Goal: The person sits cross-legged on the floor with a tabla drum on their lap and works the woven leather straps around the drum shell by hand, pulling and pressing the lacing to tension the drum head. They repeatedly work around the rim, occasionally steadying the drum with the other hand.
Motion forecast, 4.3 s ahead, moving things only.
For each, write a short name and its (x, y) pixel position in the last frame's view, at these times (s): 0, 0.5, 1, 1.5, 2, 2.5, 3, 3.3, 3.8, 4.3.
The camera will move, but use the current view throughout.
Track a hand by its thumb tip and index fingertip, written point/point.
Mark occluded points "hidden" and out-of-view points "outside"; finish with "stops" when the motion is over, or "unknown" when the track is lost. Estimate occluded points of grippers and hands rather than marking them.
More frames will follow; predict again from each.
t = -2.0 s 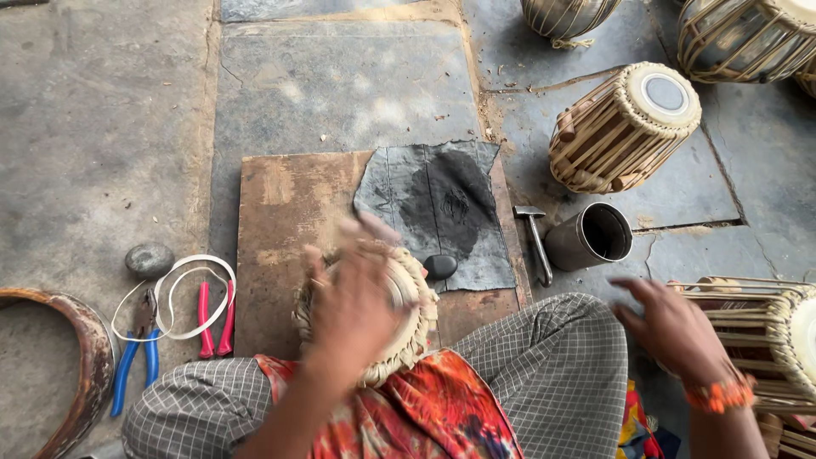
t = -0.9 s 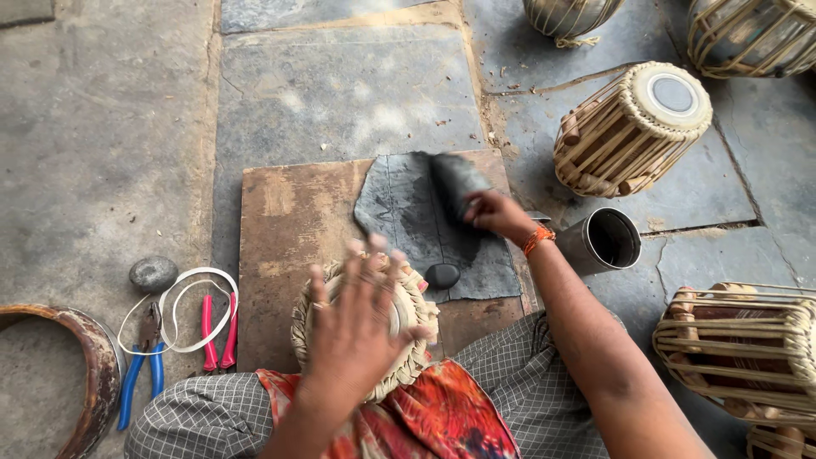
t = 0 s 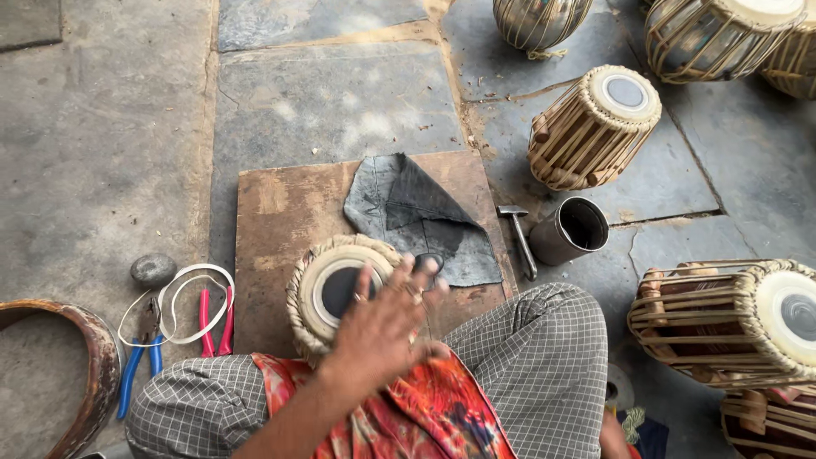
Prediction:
small tabla drum with braided rim and dark centre: (349, 297) (344, 303) (350, 304) (345, 308) (356, 303) (345, 301) (366, 314) (366, 309) (349, 281) (361, 295)
smooth black polishing stone: (428, 264) (428, 264) (428, 264) (427, 268) outside (571, 389) (532, 397) (437, 348) (425, 335) (413, 322)
left hand: (445, 333)/(438, 258) (406, 275)/(362, 243) (437, 305)/(415, 229) (389, 270)/(348, 216) (410, 305)/(395, 239) (401, 291)/(367, 240) (417, 296)/(391, 235) (417, 277)/(399, 214) (385, 231)/(386, 181) (410, 243)/(403, 183)
right hand: (568, 419)/(571, 401) (572, 425)/(573, 397) (478, 289)/(480, 264) (424, 279)/(433, 254) outside (567, 373)/(576, 354) (517, 394)/(513, 354) (411, 368)/(436, 279) (379, 335)/(407, 254) (391, 336)/(417, 259)

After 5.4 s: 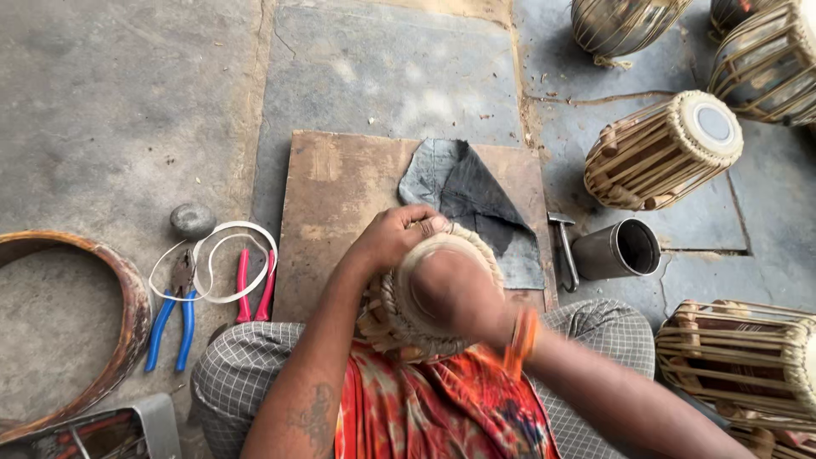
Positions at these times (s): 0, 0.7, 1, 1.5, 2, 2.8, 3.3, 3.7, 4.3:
left hand: (438, 227)/(440, 228) (407, 228)/(401, 226) (412, 232)/(422, 223) (427, 233)/(433, 235) (426, 228)/(431, 223) (429, 225)/(425, 208) (426, 231)/(432, 221) (426, 228)/(428, 227) (422, 225)/(430, 235)
right hand: (415, 279)/(412, 265) (404, 289)/(415, 269) (416, 291)/(414, 283) (405, 336)/(408, 314) (405, 261)/(422, 246) (399, 307)/(403, 287) (398, 303)/(415, 289) (384, 373)/(408, 347) (397, 323)/(393, 308)

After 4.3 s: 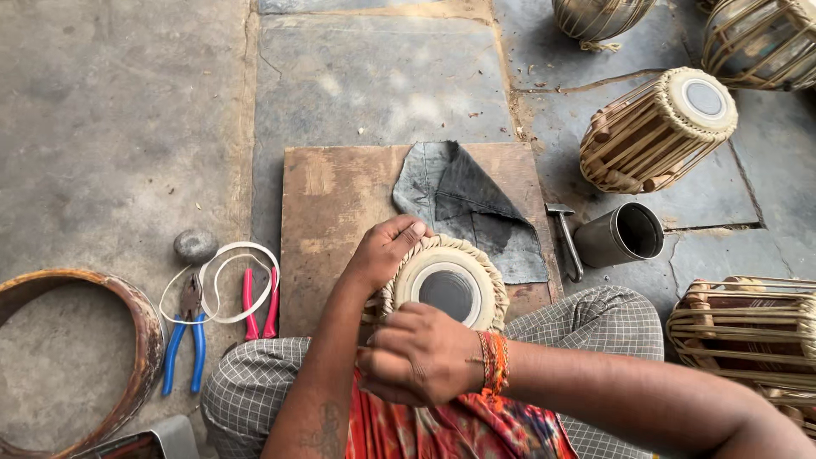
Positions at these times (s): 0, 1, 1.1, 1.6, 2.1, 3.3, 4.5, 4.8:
small tabla drum with braided rim and dark centre: (440, 298) (436, 299) (433, 312) (437, 301) (432, 316) (432, 305) (441, 300) (436, 305)
right hand: (402, 329)/(396, 315) (413, 354)/(409, 333) (415, 293)/(430, 273) (411, 352)/(421, 333) (419, 303)/(425, 287) (383, 315)/(408, 301) (378, 365)/(395, 338) (376, 340)/(398, 318)

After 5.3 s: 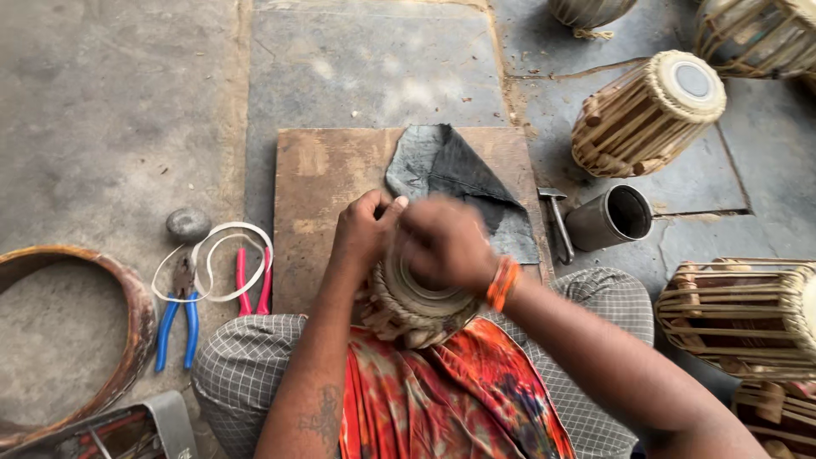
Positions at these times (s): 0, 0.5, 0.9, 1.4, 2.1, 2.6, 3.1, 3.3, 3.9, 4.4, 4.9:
left hand: (403, 200)/(388, 210) (419, 218)/(423, 217) (419, 221)/(419, 221) (406, 212)/(398, 216) (411, 217)/(405, 216) (417, 223)/(426, 213) (417, 218)/(426, 208) (413, 224)/(420, 210) (421, 221)/(416, 214) (419, 227)/(414, 211) (405, 202)/(401, 210)
right hand: (401, 254)/(413, 247) (390, 329)/(415, 302) (398, 323)/(414, 304) (403, 283)/(409, 263) (396, 271)/(411, 256) (396, 322)/(410, 304) (408, 290)/(422, 274) (400, 312)/(416, 297) (396, 351)/(415, 332) (378, 277)/(394, 263) (393, 322)/(385, 299)

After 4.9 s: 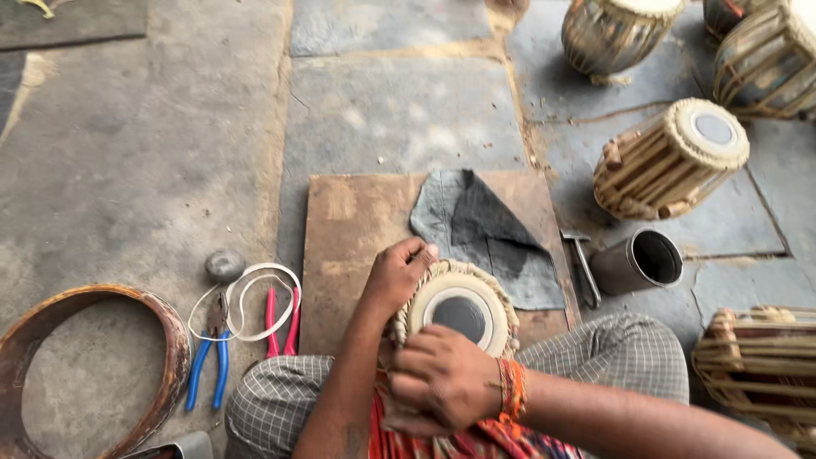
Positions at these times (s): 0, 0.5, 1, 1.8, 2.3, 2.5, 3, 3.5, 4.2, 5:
left hand: (431, 248)/(428, 255) (447, 266)/(454, 253) (438, 256)/(433, 260) (435, 258)/(428, 260) (438, 263)/(449, 261) (437, 263)/(443, 253) (428, 260)/(421, 258) (436, 263)/(437, 258) (430, 257)/(426, 253) (442, 297)/(421, 262)
right hand: (421, 370)/(413, 345) (417, 299)/(440, 285) (419, 385)/(442, 362) (406, 298)/(422, 288) (409, 382)/(425, 363) (416, 310)/(425, 300) (411, 361)/(416, 346) (410, 327)/(415, 304) (423, 276)/(448, 277) (435, 263)/(422, 223)

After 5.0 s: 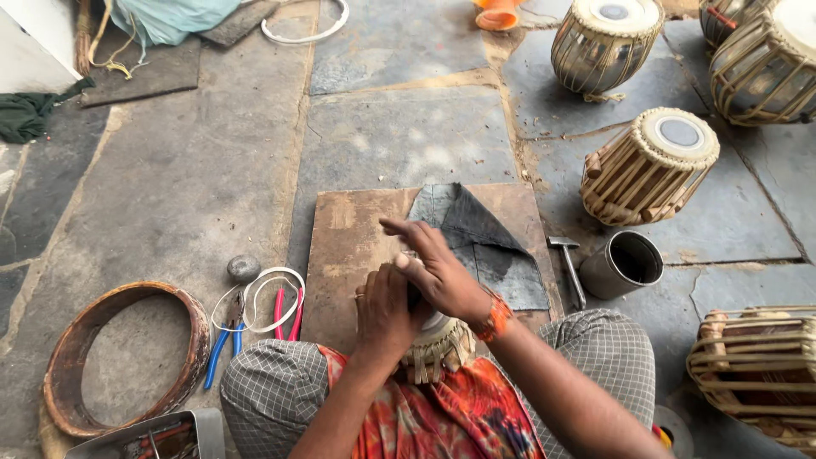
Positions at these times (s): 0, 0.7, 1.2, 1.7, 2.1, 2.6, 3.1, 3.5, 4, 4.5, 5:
small tabla drum with braided rim and dark centre: (421, 325) (414, 319) (409, 312) (413, 320) (406, 313) (402, 321) (404, 320) (405, 327) (404, 320) stops
left hand: (425, 297)/(404, 265) (419, 269)/(419, 260) (472, 308)/(455, 307) (454, 290)/(442, 278) (443, 295)/(433, 291) (435, 273)/(423, 278) (431, 278)/(420, 277) (447, 279)/(441, 278) (426, 269)/(421, 270) (440, 263)/(435, 265) (439, 262)/(426, 271)
right hand: (409, 262)/(399, 228) (421, 259)/(414, 258) (422, 264)/(413, 264) (431, 265)/(420, 256) (429, 265)/(417, 261) (426, 259)/(417, 249) (428, 273)/(415, 263) (436, 269)/(422, 267) (443, 345)/(462, 278) (432, 366)/(453, 288) (423, 364)/(452, 281)

